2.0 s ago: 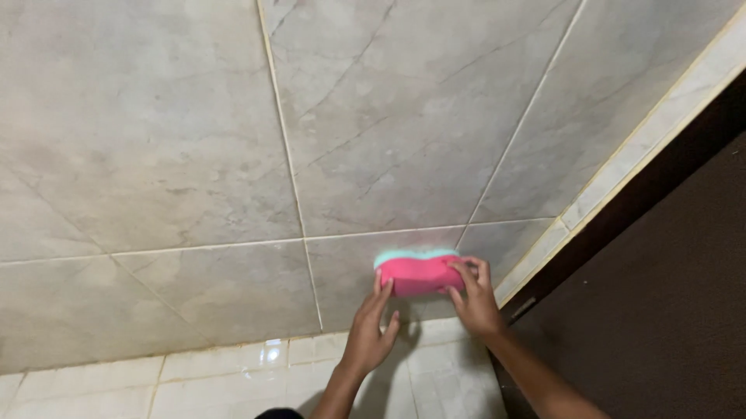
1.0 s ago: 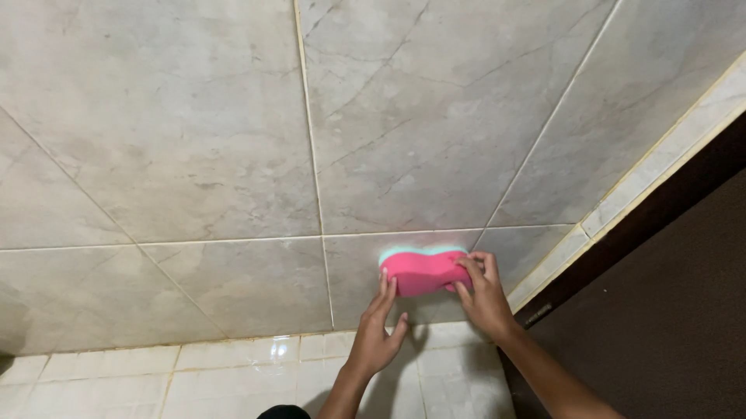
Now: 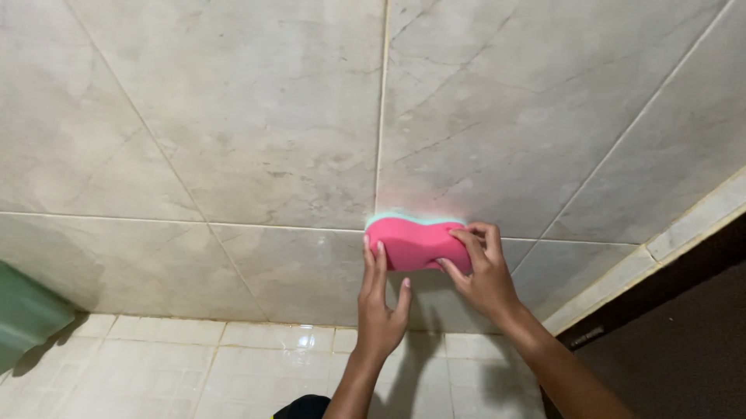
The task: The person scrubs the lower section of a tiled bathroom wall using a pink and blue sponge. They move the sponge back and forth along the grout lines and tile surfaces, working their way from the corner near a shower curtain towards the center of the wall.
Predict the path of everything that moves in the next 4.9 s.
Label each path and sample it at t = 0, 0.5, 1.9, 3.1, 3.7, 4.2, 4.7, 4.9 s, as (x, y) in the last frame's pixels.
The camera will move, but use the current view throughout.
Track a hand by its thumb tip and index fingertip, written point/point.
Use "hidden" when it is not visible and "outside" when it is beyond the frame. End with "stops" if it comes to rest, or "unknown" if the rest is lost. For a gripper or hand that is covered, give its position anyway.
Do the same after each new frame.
pink and blue sponge: (417, 242) (379, 272) (294, 268) (405, 247) (455, 270) (531, 233) (544, 228) (562, 202)
left hand: (405, 280)/(377, 239) (375, 302)/(346, 267) (302, 285)/(264, 276) (390, 290)/(362, 252) (439, 316)/(427, 270) (507, 285)/(504, 235) (525, 275)/(526, 223) (548, 253)/(543, 189)
right hand: (441, 262)/(453, 230) (404, 290)/(405, 264) (324, 294)/(312, 267) (433, 264)/(427, 239) (482, 290)/(477, 265) (557, 256)/(568, 225) (567, 250)/(583, 222) (590, 230)/(607, 199)

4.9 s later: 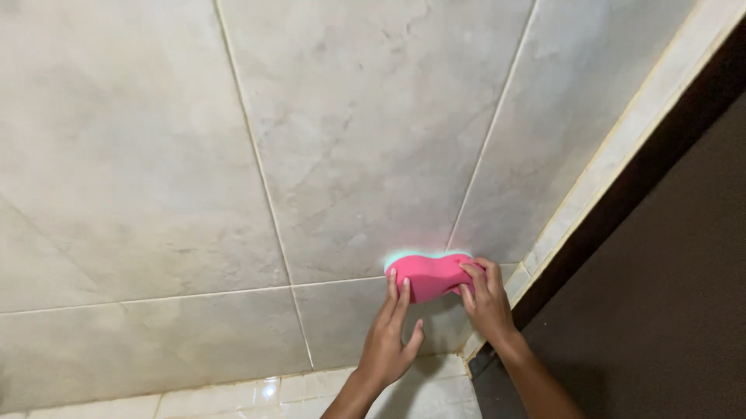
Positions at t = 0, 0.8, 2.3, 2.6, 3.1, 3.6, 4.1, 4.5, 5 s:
pink and blue sponge: (429, 275) (395, 252) (400, 100) (351, 40) (335, 130) outside (533, 114) (644, 11) (503, 170)
left hand: (421, 324)/(405, 275) (384, 294)/(357, 247) (381, 163)/(360, 81) (326, 106)/outside (310, 172)/(279, 104) outside (494, 151)/(520, 83) (578, 35)/outside (474, 189)/(488, 153)
right hand: (461, 287)/(465, 263) (427, 262)/(428, 244) (421, 140)/(435, 77) (381, 98)/(392, 6) (367, 170)/(357, 114) (544, 21)/outside (533, 155)/(556, 93) (618, 67)/outside (507, 199)/(519, 159)

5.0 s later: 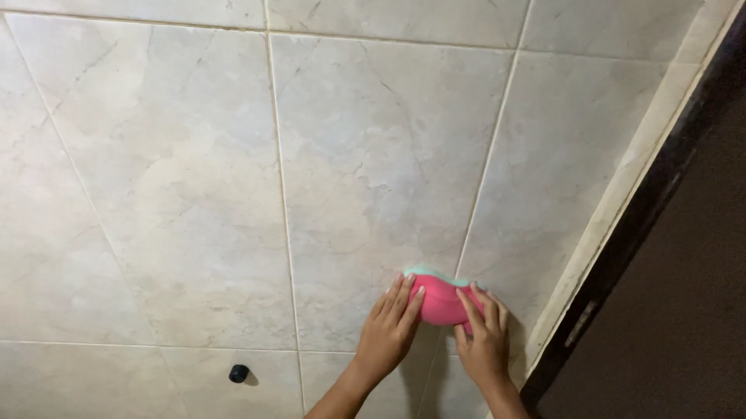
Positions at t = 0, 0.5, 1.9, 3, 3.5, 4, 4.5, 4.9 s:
pink and blue sponge: (444, 299) (422, 229) (255, 242) (152, 239) (116, 283) (94, 236) (148, 318) (160, 331)
left hand: (416, 314)/(421, 287) (388, 249)/(396, 211) (222, 265)/(224, 231) (121, 266)/(107, 228) (89, 311)/(71, 278) (63, 266)/(33, 229) (118, 337)/(111, 313) (133, 355)/(125, 332)
right hand: (459, 324)/(460, 290) (440, 259)/(449, 221) (287, 266)/(265, 232) (202, 264)/(161, 232) (162, 307)/(123, 273) (150, 268)/(103, 233) (182, 340)/(150, 314) (197, 351)/(170, 329)

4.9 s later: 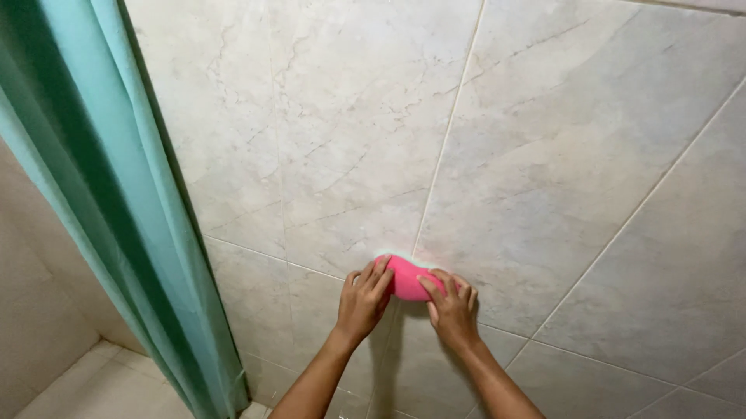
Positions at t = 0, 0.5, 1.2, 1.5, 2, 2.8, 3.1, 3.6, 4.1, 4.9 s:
pink and blue sponge: (411, 278) (443, 124) (336, 76) (317, 132) (398, 70) (457, 60) (443, 62) (293, 0) (221, 139) (140, 29)
left hand: (388, 291)/(391, 269) (399, 138)/(414, 97) (301, 96)/(303, 57) (294, 158)/(286, 120) (351, 91)/(363, 34) (401, 73)/(443, 20) (394, 75)/(427, 27) (242, 22)/outside (208, 161)/(194, 123) (113, 48)/(101, 6)
right hand: (429, 307)/(420, 280) (468, 164)/(459, 116) (371, 122)/(348, 62) (343, 162)/(320, 124) (424, 125)/(413, 63) (475, 114)/(478, 53) (464, 118)/(459, 58) (329, 62)/outside (248, 166)/(221, 130) (176, 71)/(135, 17)

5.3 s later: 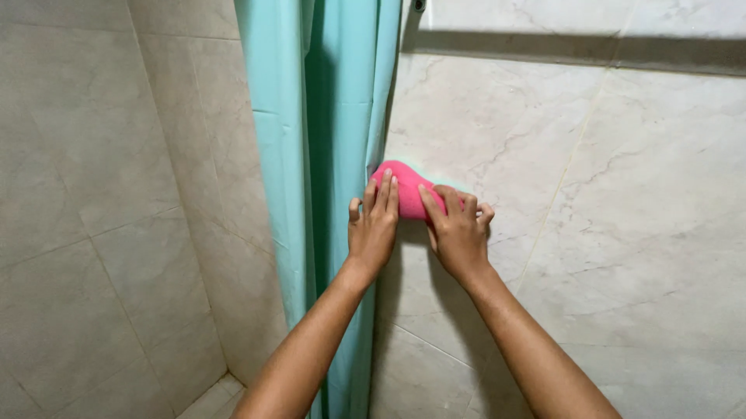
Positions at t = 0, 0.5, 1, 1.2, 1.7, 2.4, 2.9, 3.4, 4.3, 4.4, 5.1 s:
pink and blue sponge: (414, 191) (415, 282) (424, 370) (435, 389) (473, 343) (507, 398) (551, 418) outside outside outside outside
left hand: (385, 210)/(392, 178) (388, 299)/(392, 268) (409, 410)/(401, 361) outside/(413, 376) (454, 369)/(449, 322) outside/(479, 376) outside/(527, 392) outside/(518, 417) outside/(585, 399) outside outside
right hand: (432, 223)/(422, 188) (433, 308)/(420, 280) (449, 400)/(432, 368) outside/(443, 385) (487, 378)/(484, 347) outside/(517, 403) outside outside outside outside outside

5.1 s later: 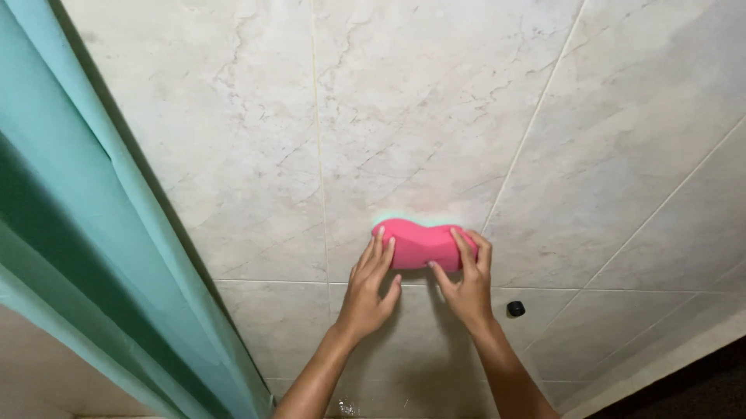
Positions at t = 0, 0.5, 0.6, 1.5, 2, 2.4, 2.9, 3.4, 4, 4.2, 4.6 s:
pink and blue sponge: (422, 244) (410, 287) (409, 298) (441, 267) (452, 287) (480, 250) (457, 306) (451, 307) (452, 309) (452, 310) (423, 308)
left hand: (398, 280)/(391, 238) (388, 312)/(384, 278) (388, 324)/(386, 289) (419, 294)/(413, 258) (424, 318)/(416, 278) (454, 288)/(450, 242) (431, 336)/(434, 300) (430, 338)/(429, 301) (431, 340)/(428, 303) (433, 343)/(431, 304) (402, 340)/(398, 301)
right hand: (431, 264)/(451, 227) (419, 306)/(431, 277) (419, 315)/(428, 287) (450, 287)/(462, 259) (460, 299)/(473, 271) (489, 267)/(511, 236) (467, 324)/(476, 296) (463, 325)/(473, 296) (465, 326)/(475, 297) (465, 329)/(476, 300) (434, 323)/(445, 295)

